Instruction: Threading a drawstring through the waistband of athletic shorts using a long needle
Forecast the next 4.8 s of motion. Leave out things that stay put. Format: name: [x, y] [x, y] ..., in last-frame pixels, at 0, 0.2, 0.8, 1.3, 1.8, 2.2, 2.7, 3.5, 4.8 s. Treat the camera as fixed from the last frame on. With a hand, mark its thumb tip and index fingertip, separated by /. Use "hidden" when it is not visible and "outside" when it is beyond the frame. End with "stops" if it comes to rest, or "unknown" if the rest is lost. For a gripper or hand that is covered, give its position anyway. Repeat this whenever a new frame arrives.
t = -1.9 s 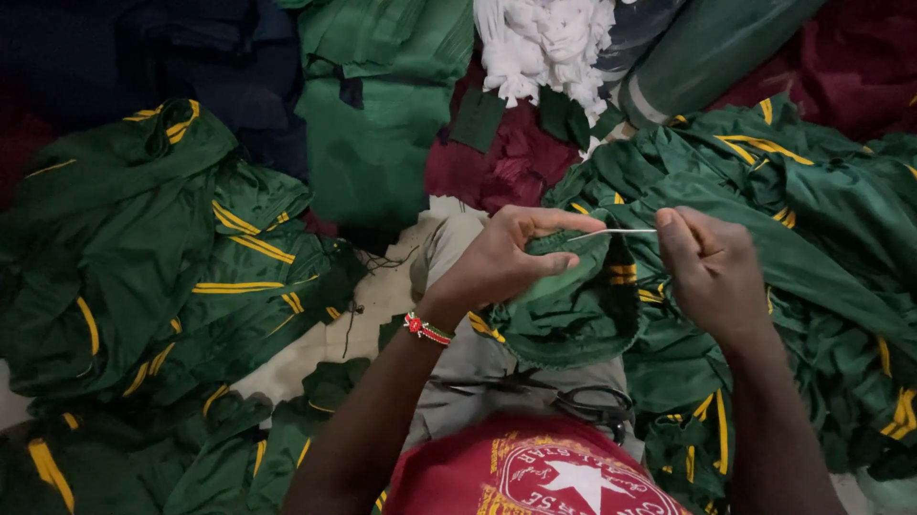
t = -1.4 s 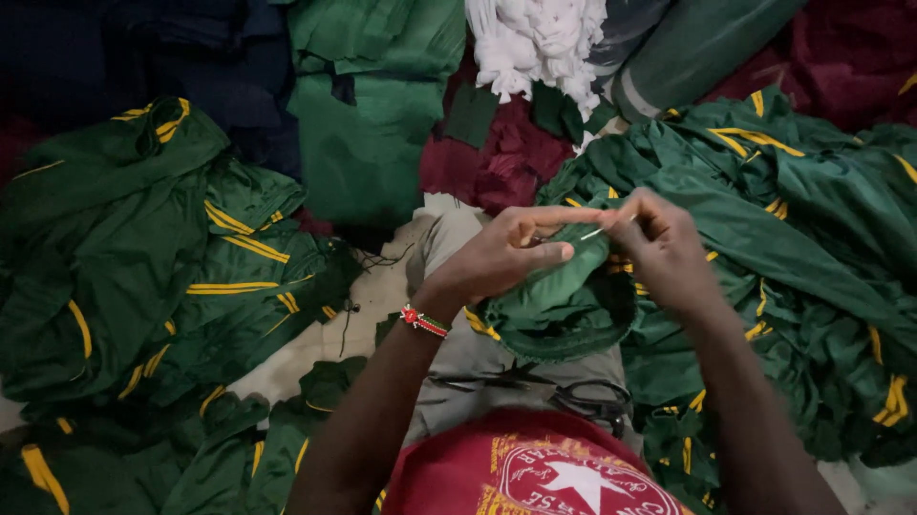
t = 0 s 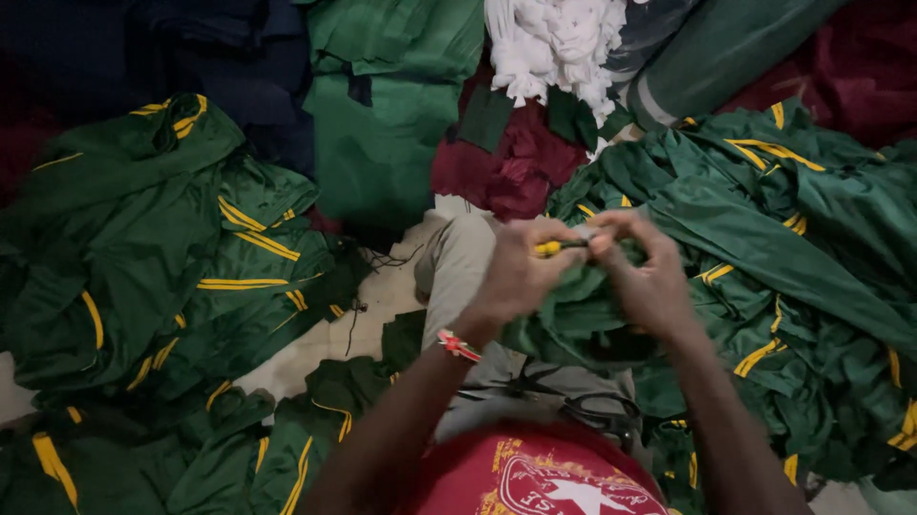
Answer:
green shorts with yellow stripes: [576, 308] [595, 311] [584, 295] [569, 261] [572, 282] [580, 270] [589, 277] [581, 297] [571, 266]
left hand: [587, 248]/[590, 235] [574, 257]/[600, 234] [590, 240]/[578, 239] [505, 200]/[491, 215] [581, 221]/[585, 206] [550, 231]/[568, 213] [554, 241]/[589, 217] [590, 230]/[579, 241] [528, 248]/[554, 224]
right hand: [587, 242]/[593, 227] [595, 254]/[606, 237] [600, 209]/[603, 232] [678, 238]/[671, 248] [571, 218]/[588, 194] [631, 218]/[631, 219] [614, 223]/[626, 215] [597, 193]/[597, 224] [632, 214]/[641, 217]

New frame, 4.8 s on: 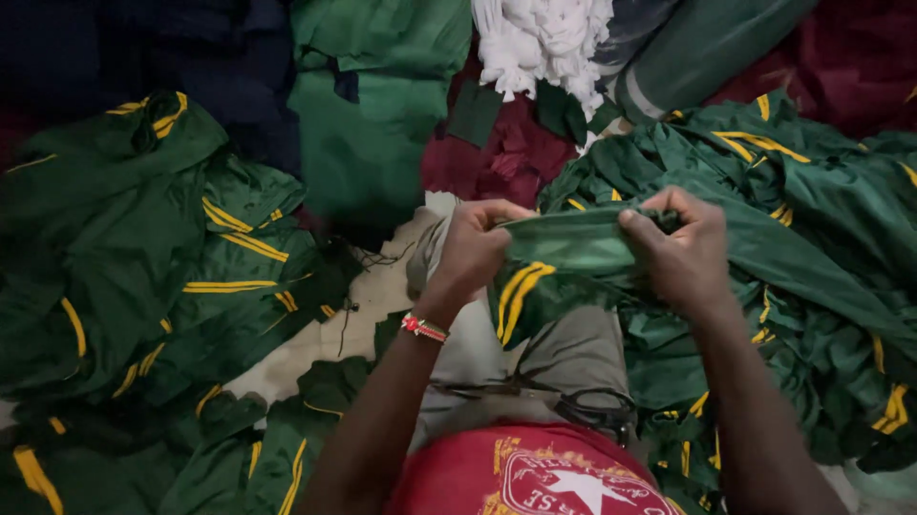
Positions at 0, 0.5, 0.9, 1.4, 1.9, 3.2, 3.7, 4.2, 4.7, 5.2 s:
green shorts with yellow stripes: [566, 265] [575, 297] [578, 279] [595, 289] [594, 269] [583, 264] [581, 237] [592, 269] [599, 269] [595, 253]
left hand: [522, 247]/[548, 223] [587, 251]/[587, 239] [546, 258]/[568, 240] [602, 240]/[591, 255] [547, 217]/[545, 242] [552, 235]/[569, 213] [511, 219]/[523, 188] [590, 216]/[595, 210] [589, 214]/[557, 243] [528, 202]/[509, 242]
right hand: [626, 210]/[634, 213] [569, 251]/[576, 214] [627, 224]/[639, 231] [644, 209]/[605, 237] [652, 238]/[666, 239] [637, 204]/[641, 201] [628, 177]/[651, 177] [612, 192]/[627, 205] [678, 199]/[662, 233] [696, 240]/[709, 239]

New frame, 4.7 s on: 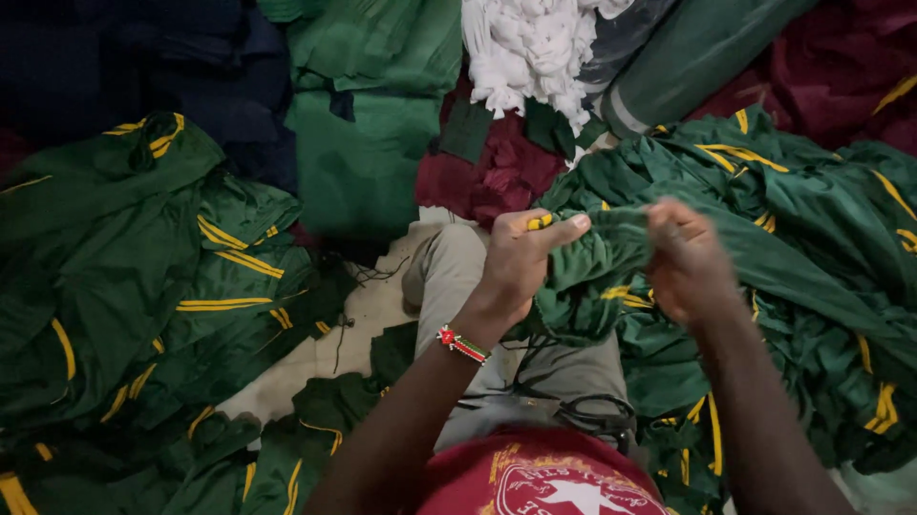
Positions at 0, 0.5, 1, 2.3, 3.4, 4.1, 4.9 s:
green shorts with yellow stripes: [595, 272] [590, 258] [584, 247] [487, 333] [479, 345] [468, 350] [481, 332]
black-handled tailor's scissors: [542, 403] [542, 403] [542, 403] [527, 462] [599, 358] [525, 331] [515, 324]
left hand: [584, 219]/[554, 247] [526, 208]/[508, 247] [538, 210]/[552, 237] [466, 350]/[428, 370] [436, 315]/[442, 319] [409, 293]/[407, 305] [419, 317]/[435, 314]
right hand: [667, 203]/[654, 236] [685, 244]/[697, 244] [636, 256]/[652, 184] [606, 487]/[577, 442] [647, 392]/[668, 359] [595, 349]/[632, 316] [604, 314]/[611, 293]

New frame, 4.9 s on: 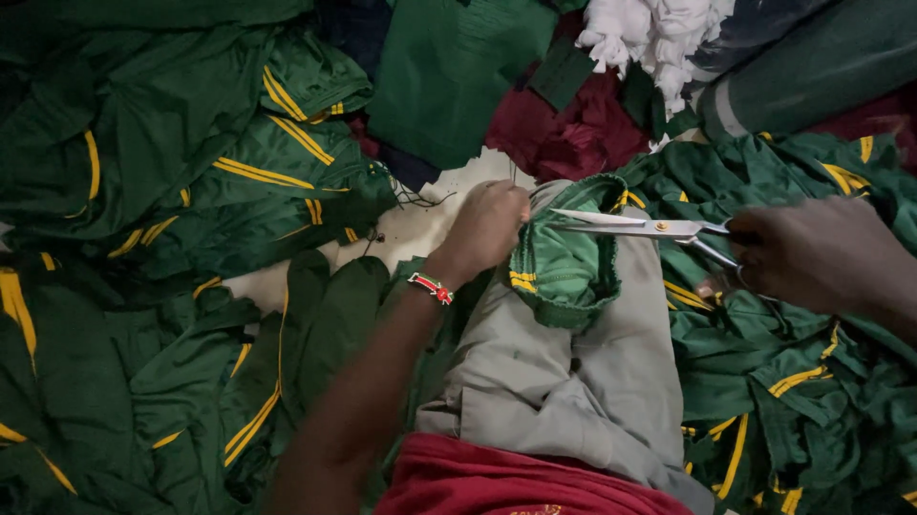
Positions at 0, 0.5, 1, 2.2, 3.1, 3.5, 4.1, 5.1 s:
green shorts with yellow stripes: [567, 255] [566, 253] [567, 254] [570, 253] [571, 253] [572, 250] [578, 249] [587, 245]
black-handled tailor's scissors: [663, 227] [623, 208] [686, 221] [655, 219] [681, 204] [681, 212] [690, 212] [693, 230]
left hand: [502, 220]/[522, 220] [498, 200]/[520, 204] [550, 213]/[561, 189] [546, 197]/[554, 199] [567, 200]/[527, 215] [561, 221]/[562, 187] [563, 215]/[573, 178] [563, 226]/[553, 169]
right hand: [735, 265]/[746, 246] [675, 260]/[710, 225] [716, 282]/[741, 256] [676, 278]/[715, 241] [690, 266]/[726, 250] [684, 274]/[721, 265] [684, 273]/[719, 264] [691, 292]/[718, 287]

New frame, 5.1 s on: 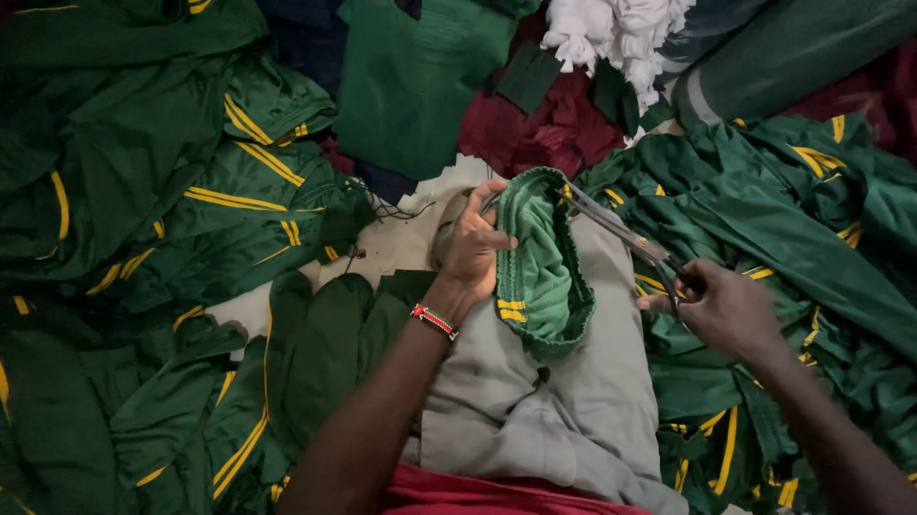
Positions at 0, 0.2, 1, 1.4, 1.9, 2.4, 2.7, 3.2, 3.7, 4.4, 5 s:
black-handled tailor's scissors: [640, 243] [636, 250] [627, 259] [627, 260] [632, 256] [608, 270] [616, 260] [600, 229] [612, 210] [644, 244] [647, 251]
left hand: [514, 247]/[503, 188] [514, 245]/[505, 186] [527, 247]/[511, 189] [530, 250]/[515, 189] [511, 248]/[502, 204] [497, 238]/[488, 218] [502, 229]/[506, 228] [482, 225]/[492, 222] [431, 205]/[429, 233] [503, 255]/[485, 240] [507, 253]/[478, 234]
right hand: [655, 302]/[683, 293] [640, 306]/[676, 289] [626, 313]/[658, 300] [624, 313]/[658, 302] [632, 310]/[671, 292] [666, 325]/[666, 283] [678, 312]/[683, 274] [643, 272]/[675, 241] [647, 266]/[683, 230] [688, 302]/[717, 267] [707, 304]/[720, 273]

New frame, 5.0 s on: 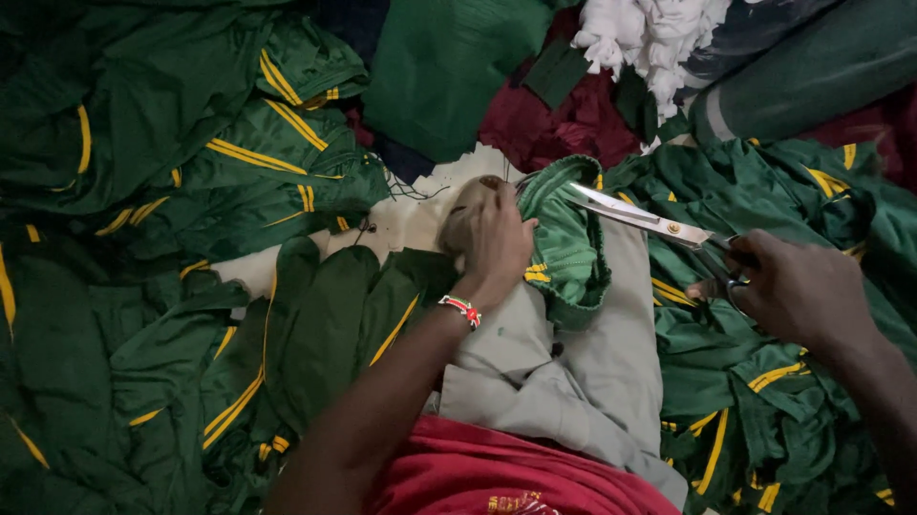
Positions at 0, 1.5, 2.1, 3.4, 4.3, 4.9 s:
green shorts with yellow stripes: [566, 243] [551, 244] [551, 244] [642, 185] [749, 120] [701, 180]
black-handled tailor's scissors: [675, 229] [631, 228] [620, 241] [569, 347] stops
left hand: [536, 221]/[511, 199] [444, 163]/[458, 169] [434, 160]/[441, 194] [614, 145]/[639, 138] [625, 116]/[636, 114] [735, 110]/[737, 74]
right hand: [725, 286]/[740, 258] [674, 276]/[696, 243] [667, 295]/[678, 270] [687, 181]/[701, 139] [871, 16]/[878, 49] [758, 133]/[786, 160]

